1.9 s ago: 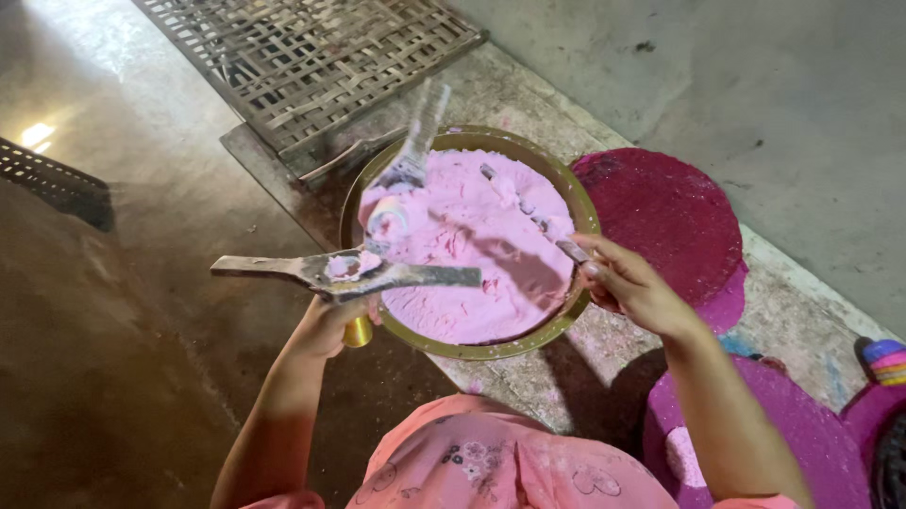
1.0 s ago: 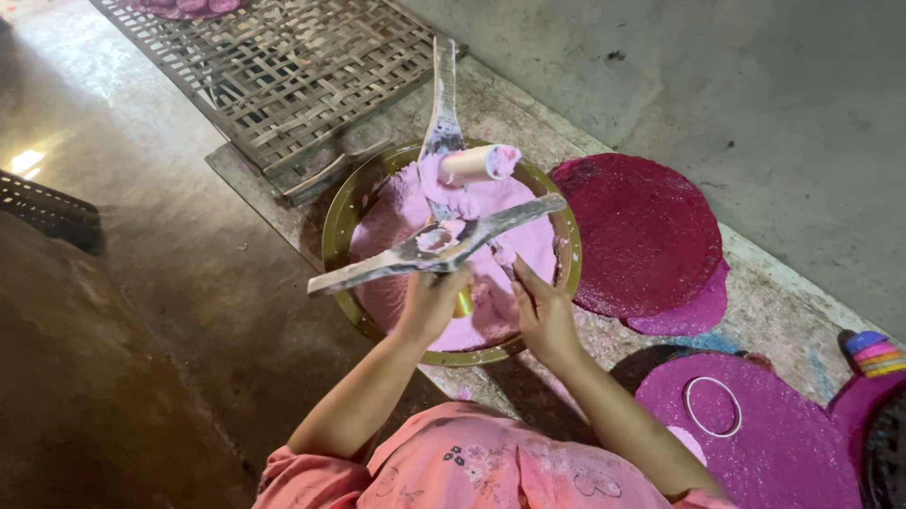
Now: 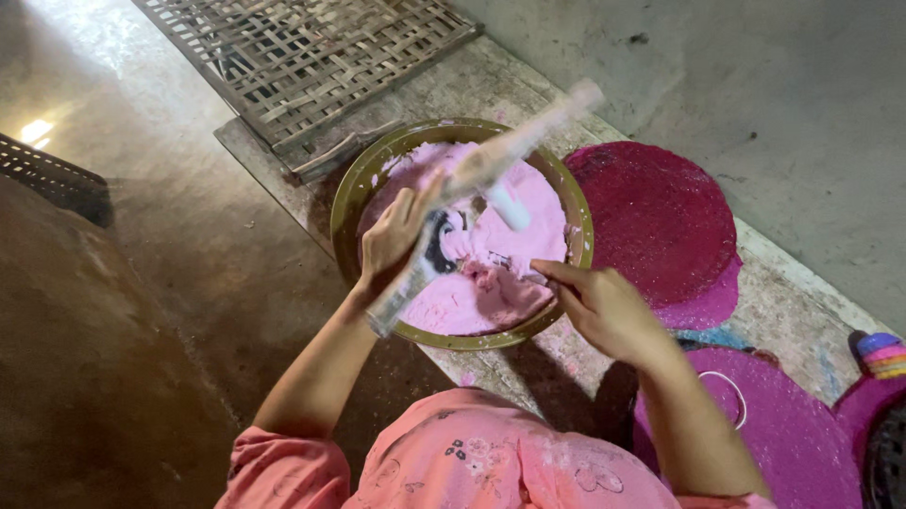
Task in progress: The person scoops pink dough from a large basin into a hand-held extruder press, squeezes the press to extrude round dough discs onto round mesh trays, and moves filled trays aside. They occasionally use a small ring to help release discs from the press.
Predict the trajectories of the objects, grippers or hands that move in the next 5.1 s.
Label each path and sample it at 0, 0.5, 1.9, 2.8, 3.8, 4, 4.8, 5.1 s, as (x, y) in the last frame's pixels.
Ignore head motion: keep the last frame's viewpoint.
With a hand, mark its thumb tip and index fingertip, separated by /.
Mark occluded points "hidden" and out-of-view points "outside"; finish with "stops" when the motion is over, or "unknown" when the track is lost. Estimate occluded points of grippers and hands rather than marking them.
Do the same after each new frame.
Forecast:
wooden press base with brass barrel: (436, 246) (421, 227) (432, 232) (339, 217) (452, 239) (453, 260) (445, 240) (452, 247)
wooden press handle with white plunger: (484, 167) (436, 163) (473, 163) (325, 130) (504, 191) (509, 215) (501, 172) (501, 191)
flat metal dough knife: (510, 266) (488, 216) (507, 264) (417, 205) (509, 250) (514, 269) (527, 248) (510, 250)
left hand: (439, 216)/(436, 170) (435, 220)/(438, 202) (440, 221)/(409, 164) (314, 191)/(306, 157) (479, 257)/(475, 231) (471, 267)/(468, 240) (460, 238)/(455, 174) (467, 254)/(470, 199)
right hand: (561, 289)/(540, 263) (567, 285)/(530, 233) (539, 280)/(518, 261) (439, 223)/(419, 207) (560, 253)/(543, 242) (562, 280)/(530, 248) (607, 267)/(567, 232) (544, 276)/(513, 241)

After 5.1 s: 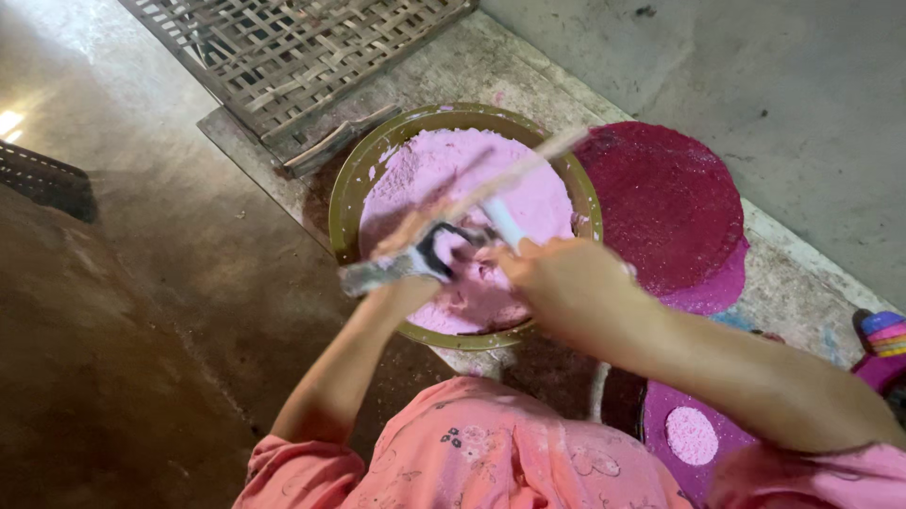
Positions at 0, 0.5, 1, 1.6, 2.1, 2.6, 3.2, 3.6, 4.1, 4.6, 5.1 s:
wooden press base with brass barrel: (439, 250) (386, 213) (325, 189) (544, 343) (773, 460) outside outside outside (824, 476) (822, 445) (793, 417)
wooden press handle with white plunger: (484, 195) (406, 132) (343, 113) (757, 384) outside outside outside outside outside (903, 447) (832, 407)
flat metal dough knife: (495, 249) (469, 257) (493, 244) (486, 203) stops
small white ring: (720, 386) (720, 386) (720, 386) (720, 386) (720, 386) (720, 386) (720, 412) (724, 415) (730, 416) (737, 417) (737, 417)
round purple mesh tray: (747, 428) (747, 428) (747, 428) (747, 428) (747, 428) (772, 457) (793, 446) stops
left hand: (453, 257)/(454, 204) (409, 214)/(407, 182) (360, 187)/(349, 164) (565, 377)/(569, 339) outside/(817, 487) (742, 371)/(750, 328) (716, 439)/(752, 430) (719, 451)/(749, 446) (823, 355)/(840, 365) (801, 328)/(830, 312) (738, 290)/(760, 298)
right hand: (525, 283)/(495, 251) (506, 290)/(485, 255) (504, 279)/(486, 248) (730, 387)/(793, 299) outside outside outside outside outside outside (886, 456)/outside

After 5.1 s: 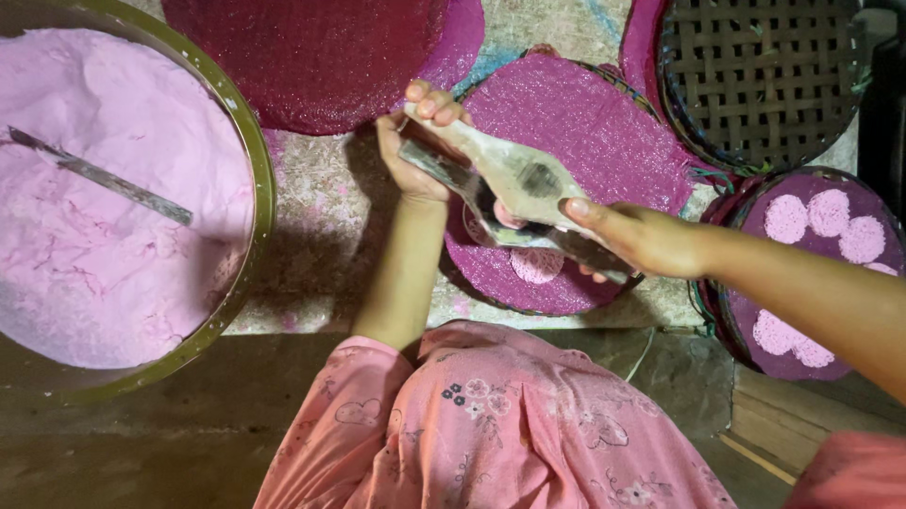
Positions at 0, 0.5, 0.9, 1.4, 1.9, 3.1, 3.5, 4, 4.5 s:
wooden press base with brass barrel: (503, 215) (493, 192) (508, 199) (494, 190) (636, 209) (623, 223) (515, 230) (507, 227) (480, 218)
wooden press handle with white plunger: (527, 178) (523, 165) (542, 172) (533, 174) (710, 228) (687, 233) (554, 195) (525, 195) (495, 187)
left hand: (384, 113)/(411, 103) (396, 73)/(414, 72) (414, 95)/(433, 94) (401, 73)/(437, 74) (507, 272)/(511, 172) (495, 239)/(491, 188) (379, 99)/(431, 123) (379, 116)/(415, 144) (344, 91)/(385, 124)
right hand: (577, 203)/(576, 265) (563, 193)/(570, 232) (576, 197)/(585, 237) (569, 202)/(565, 229) (727, 304)/(660, 230) (708, 311)/(637, 247) (596, 213)/(592, 258) (564, 213)/(578, 244) (531, 211)/(529, 205)

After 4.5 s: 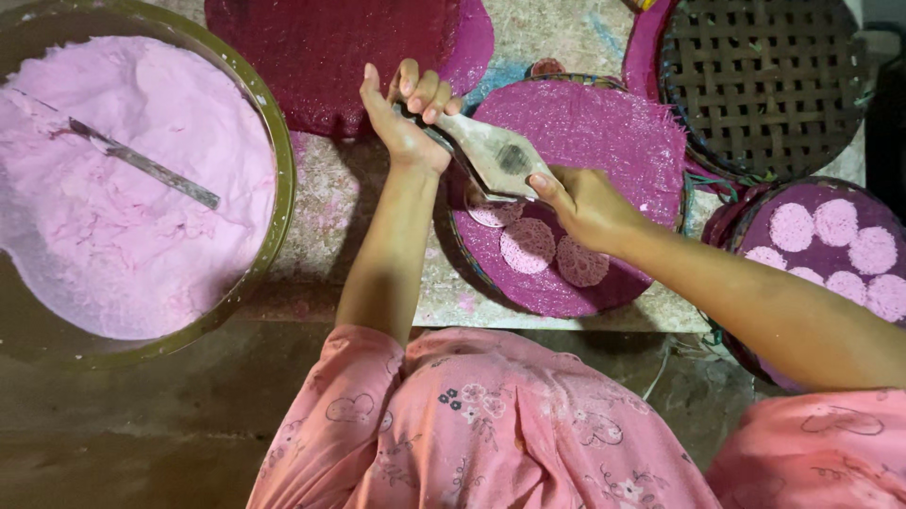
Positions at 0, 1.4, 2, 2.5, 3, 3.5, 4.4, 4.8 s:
wooden press base with brass barrel: (488, 188) (647, 161) (712, 190) (702, 195) (713, 200) (707, 197) (716, 203) (712, 204)
wooden press handle with white plunger: (503, 158) (690, 164) (748, 200) (736, 205) (742, 206) (736, 207) (750, 209) (746, 214)
small white ring: (493, 199) (501, 197) (507, 197) (507, 198) (506, 198) (505, 196) (515, 182) (500, 199)
left hand: (368, 68)/(404, 98) (514, 230)/(529, 197) (514, 206)/(518, 203) (532, 219)/(537, 211) (515, 208)/(515, 205) (493, 221)/(519, 210) (515, 223)/(532, 137) (509, 239)/(524, 176)
right hand: (535, 178)/(536, 181) (708, 226)/(647, 212) (760, 257)/(687, 252) (748, 256)/(680, 250) (749, 263)/(684, 254) (745, 259)/(678, 254) (750, 269)/(680, 262) (748, 270)/(677, 266)

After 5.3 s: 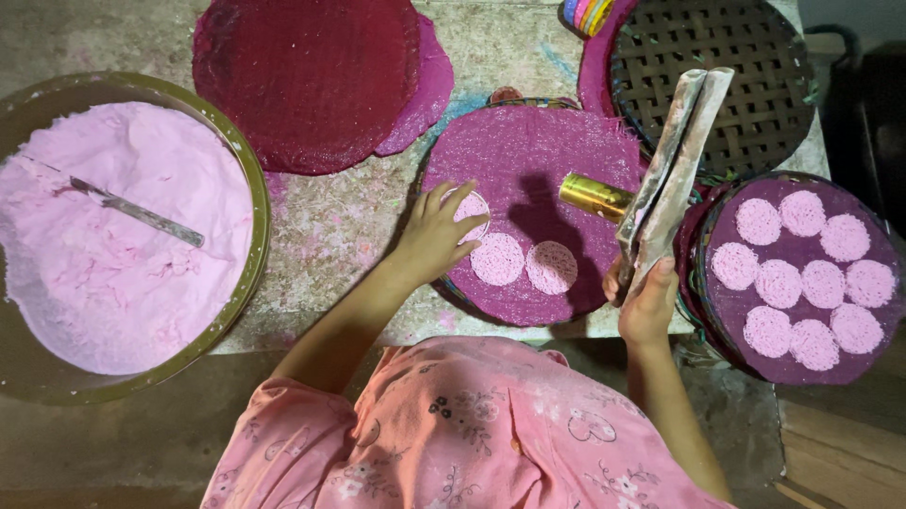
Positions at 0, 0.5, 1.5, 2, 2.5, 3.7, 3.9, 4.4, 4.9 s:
wooden press base with brass barrel: (640, 206) (640, 205) (475, 268) (308, 403) (96, 369) outside outside outside outside
wooden press handle with white plunger: (670, 209) (667, 209) (503, 316) (340, 446) (141, 292) outside outside outside outside
flat metal dough knife: (136, 212) (136, 212) (136, 212) (136, 212) (136, 212) (20, 255) (41, 280) (54, 242) (88, 253)
small white ring: (463, 216) (461, 215) (488, 150) stops
left hand: (474, 245)/(486, 218) (477, 240)/(483, 199) (474, 372)/(531, 276) (294, 430)/(311, 383) (116, 378)/(145, 354) outside outside outside (24, 318)/(9, 291)
right hand: (675, 261)/(623, 260) (675, 260)/(624, 259) (544, 352)/(573, 294) (365, 429)/(391, 383) (91, 238)/(6, 250) (6, 268)/outside (33, 321)/(10, 319) outside (34, 267)/(21, 276)

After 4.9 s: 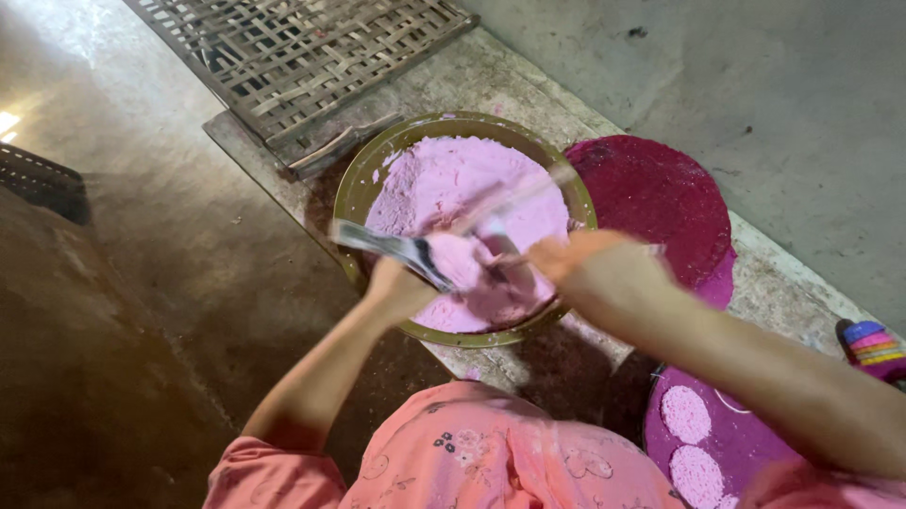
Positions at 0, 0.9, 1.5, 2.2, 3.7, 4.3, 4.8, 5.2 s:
wooden press base with brass barrel: (428, 260) (442, 264) (453, 272) (402, 262) (385, 178) (512, 323) (685, 444) (832, 488)
wooden press handle with white plunger: (488, 209) (495, 211) (515, 220) (452, 182) (384, 118) (704, 322) (786, 499) outside
flat metal dough knife: (512, 259) (494, 266) (505, 271) (514, 229) (485, 263) (507, 256) stops
left hand: (462, 270)/(460, 245) (453, 264)/(463, 223) (480, 280)/(480, 237) (432, 238)/(423, 197) (408, 188)/(371, 150) (536, 366)/(537, 316) outside/(741, 483) (783, 391)/(803, 376)
right hand: (557, 272)/(541, 268) (532, 286)/(515, 267) (537, 290)/(522, 274) (612, 266)/(601, 246) (515, 295)/(491, 258) (705, 329)/(712, 238) outside/(846, 464) outside

